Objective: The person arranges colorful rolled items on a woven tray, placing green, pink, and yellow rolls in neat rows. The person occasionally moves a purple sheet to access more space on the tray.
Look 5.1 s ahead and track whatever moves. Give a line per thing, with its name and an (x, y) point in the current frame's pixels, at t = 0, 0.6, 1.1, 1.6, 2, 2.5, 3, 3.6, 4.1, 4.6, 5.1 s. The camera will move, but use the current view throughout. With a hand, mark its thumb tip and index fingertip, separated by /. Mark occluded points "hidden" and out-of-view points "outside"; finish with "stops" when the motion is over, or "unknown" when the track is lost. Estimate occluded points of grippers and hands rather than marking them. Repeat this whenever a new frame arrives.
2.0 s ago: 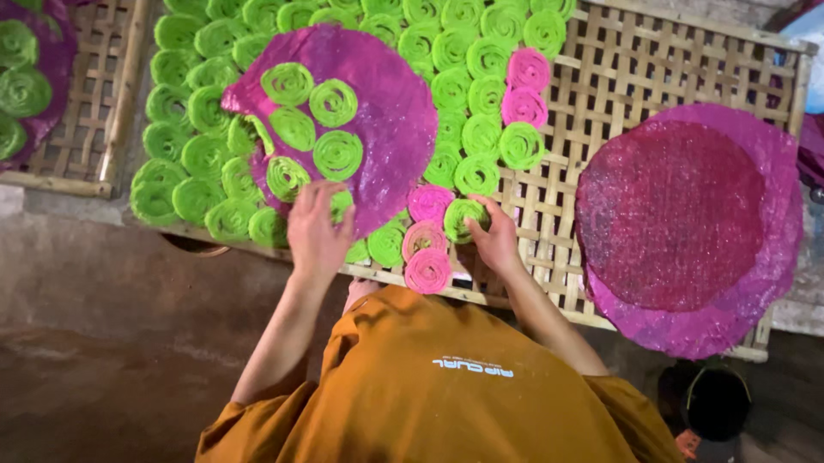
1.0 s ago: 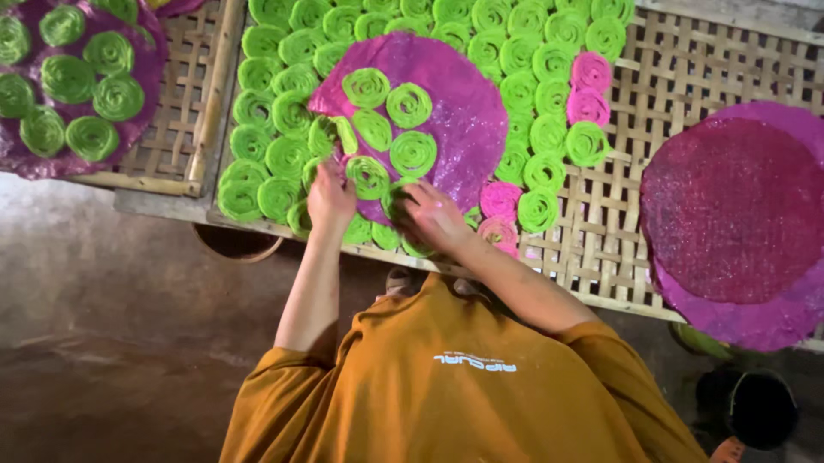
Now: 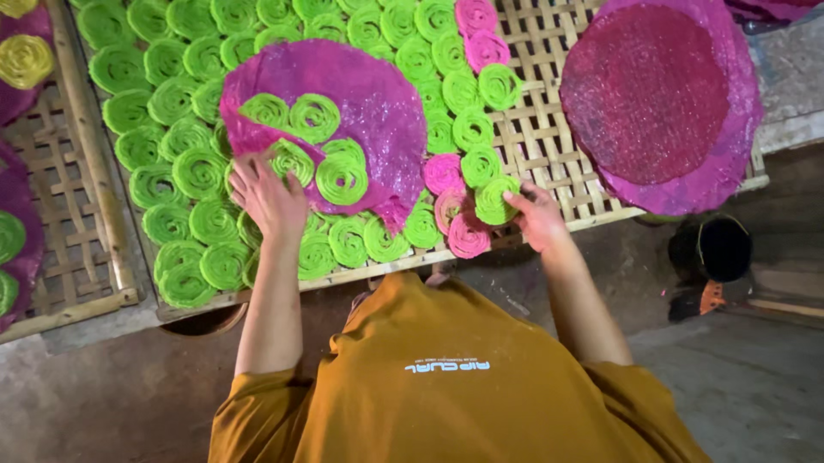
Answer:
round purple plastic sheet: (328, 129) (328, 129) (328, 129) (328, 129) (328, 129) (327, 123) (324, 131) (306, 135) stops
green spiral roll: (497, 199) (494, 193) (482, 187) stops
green spiral roll: (341, 180) (341, 180) (353, 186) (482, 226) (488, 221) stops
green spiral roll: (288, 163) (288, 163) (288, 163) (288, 163) (288, 163) (288, 163) (281, 171) (502, 126) (486, 132) (498, 119) (498, 119)
green spiral roll: (281, 144) (281, 144) (281, 144) (281, 144) (281, 144) (281, 144) (281, 144) (281, 144) (281, 144) (256, 150) (391, 138)
left hand: (290, 177)/(269, 155) (328, 184)/(312, 167) (359, 203)/(349, 193) (401, 228)/(401, 211) (392, 223)/(394, 206) (263, 156)/(238, 146) (259, 156)/(250, 150) (274, 142)/(267, 125) (308, 171)/(283, 161) (254, 152)/(247, 150) (381, 163)/(377, 146)
right hand: (508, 195)/(507, 183) (489, 191)/(494, 170) (387, 199)/(378, 192) (489, 227)/(485, 210) (497, 224)/(502, 201) (418, 202)/(415, 181) (286, 175)/(295, 168) (507, 126)/(510, 111) (490, 131)/(502, 103) (391, 178)/(385, 161) (411, 154)/(395, 142)

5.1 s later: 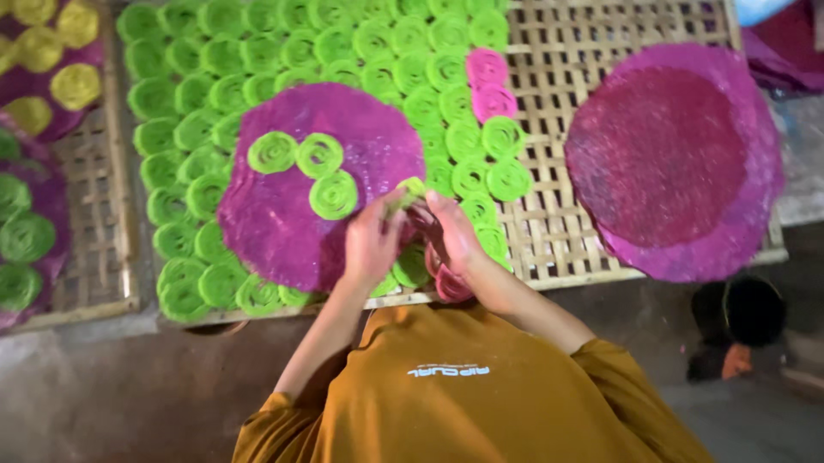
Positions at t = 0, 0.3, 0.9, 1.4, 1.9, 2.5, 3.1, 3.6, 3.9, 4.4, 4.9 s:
green spiral roll: (411, 193) (525, 212) (523, 209) (534, 205) (546, 199) stops
green spiral roll: (333, 195) (333, 195) (353, 194) (517, 220) (533, 237) (555, 227) stops
green spiral roll: (319, 156) (319, 156) (319, 156) (319, 156) (329, 152) (536, 265) (551, 264) (552, 261) (556, 254) stops
left hand: (401, 213)/(398, 197) (354, 211)/(329, 185) (340, 195)/(335, 188) (379, 184)/(374, 171) (331, 145)/(314, 128) (477, 280)/(476, 245) (451, 265)/(455, 245) (438, 267)/(442, 248) (438, 272)/(441, 252) (431, 273)/(434, 255) (414, 262)/(416, 245)
right hand: (430, 205)/(416, 192) (525, 218)/(531, 202) (516, 213)/(537, 186) (524, 228)/(522, 229) (531, 245)/(542, 232) (536, 264)/(539, 244) (552, 268)/(564, 249) (560, 258)/(563, 257) (559, 260)/(556, 251) (569, 259)/(575, 257) (566, 266)/(566, 260)

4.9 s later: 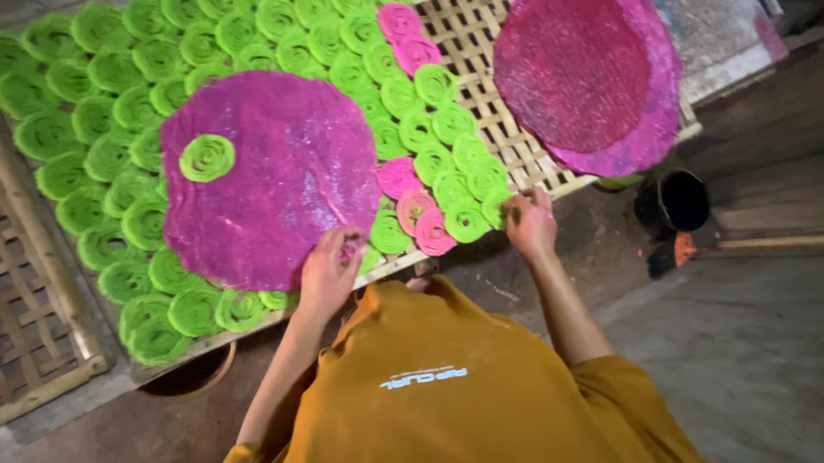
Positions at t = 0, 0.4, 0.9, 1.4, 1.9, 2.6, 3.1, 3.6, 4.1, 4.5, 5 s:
round purple plastic sheet: (269, 180) (269, 180) (269, 180) (269, 180) (269, 180) (269, 180) (269, 180) (269, 180) (269, 180) (269, 180) (290, 207)
green spiral roll: (501, 207) (474, 230) stops
green spiral roll: (207, 158) (207, 158) (207, 158) (146, 140) (414, 79) outside outside outside outside stops
left hand: (360, 250)/(358, 233) (192, 170)/(161, 175) (180, 177)/(124, 200) (171, 147)/(145, 143) (441, 117)/(408, 93) (389, 193)/(378, 178) (393, 199)/(382, 188) (383, 230)/(375, 224) (370, 243)/(361, 235) (367, 254)/(359, 242) (357, 267)/(348, 252)
right hand: (511, 214)/(510, 208) (505, 182)/(497, 168) (423, 150)/(413, 143) (419, 152)/(411, 147) (424, 75)/(416, 79) outside outside outside outside (319, 118)/(320, 111) (333, 128)/(337, 114)

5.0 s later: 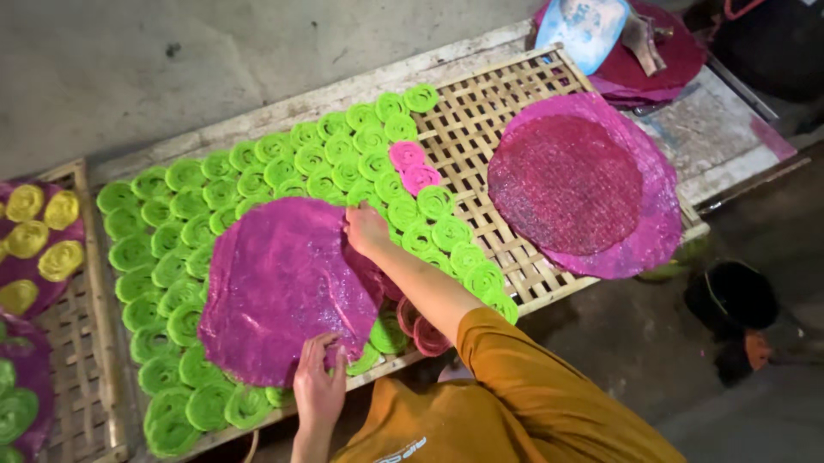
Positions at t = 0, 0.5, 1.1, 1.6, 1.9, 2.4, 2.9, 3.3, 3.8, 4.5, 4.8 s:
round purple plastic sheet: (292, 291) (427, 223) (503, 235) stops
left hand: (341, 351)/(335, 336) (300, 424)/(297, 410) outside outside outside outside outside outside outside outside outside
right hand: (345, 228)/(350, 217) (517, 194)/(517, 186) (515, 308)/(524, 304) (176, 369)/(167, 361) (30, 360)/(21, 348) (22, 295)/(23, 293) (58, 297)/(64, 280) (30, 291)/(48, 277) outside outside (20, 343)/(34, 327)

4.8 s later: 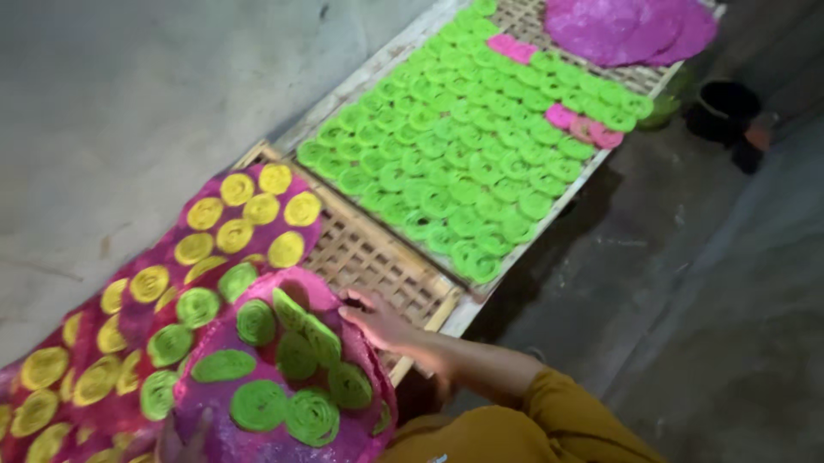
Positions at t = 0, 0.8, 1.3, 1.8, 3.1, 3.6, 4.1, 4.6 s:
round purple plastic sheet: (605, 26) (605, 26) (674, 93) (662, 90) (763, 62) (729, 81) outside outside
stack of purple and dark red round sheets: (663, 26) (663, 26) (663, 26) (663, 26) (734, 75) (712, 90) outside outside
stacked purple sheets with green rolls: (286, 370) (532, 229) (522, 207) stops
green spiral roll: (291, 310) (578, 169) (574, 145) stops
green spiral roll: (256, 322) (526, 179) (509, 159) stops
green spiral roll: (224, 365) (482, 195) (475, 183) stops
green spiral roll: (296, 356) (552, 210) (534, 190) stops
left hand: (212, 406)/(195, 391) (472, 215)/(454, 200) (506, 180)/(482, 160) (670, 146)/(649, 119) (731, 123)/(700, 101) (743, 134)/(718, 111) (767, 138)/(749, 113) (707, 146)/(693, 124)
right hand: (345, 311)/(343, 302) (616, 176)/(612, 170) (671, 115)/(678, 118) (709, 109)/(728, 107) (773, 87)/(768, 80) (741, 95)/(735, 78) outside outside

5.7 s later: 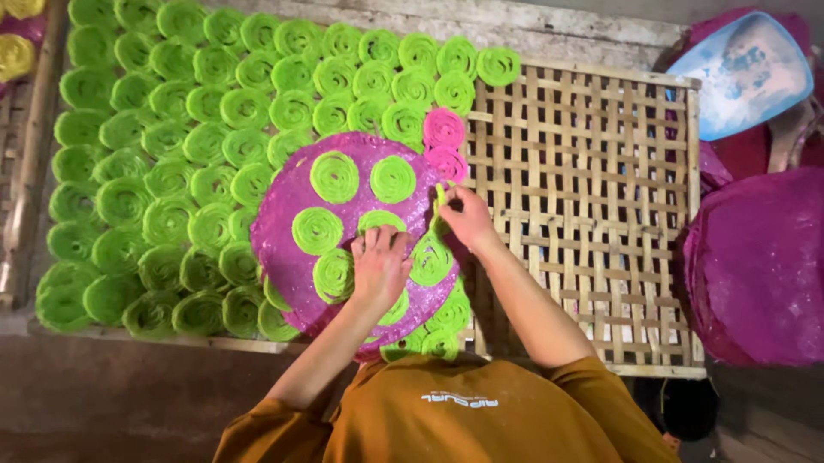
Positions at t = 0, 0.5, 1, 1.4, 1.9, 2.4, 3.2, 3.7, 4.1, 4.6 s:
green spiral roll: (440, 206) (458, 196) (489, 159) (477, 88) stops
green spiral roll: (393, 179) (393, 179) (393, 179) (393, 179) (389, 174) (470, 140) (473, 126) stops
green spiral roll: (335, 176) (335, 176) (335, 176) (335, 176) (335, 176) (343, 162) (425, 178) (466, 162) (475, 163) (475, 163)
green spiral roll: (381, 230) (381, 230) (381, 230) (381, 230) (381, 230) (381, 230) (381, 230) (381, 230) (403, 232) (468, 200)
left hand: (410, 264)/(410, 240) (400, 256)/(417, 239) (390, 206)/(397, 187) (396, 174)/(401, 155) (386, 172)/(369, 155) (373, 163)/(346, 144) (418, 189)/(410, 162) (373, 223)/(361, 199) (417, 240)/(411, 217) (305, 222)/(279, 202)
right hand: (440, 209)/(445, 203) (454, 190)/(461, 191) (496, 150)/(498, 140) (490, 83)/(494, 75) (467, 125)/(467, 120) (475, 136)/(471, 128) (451, 160)/(433, 169) (472, 162)/(478, 140) (463, 204)/(447, 209) (477, 198)/(477, 178)

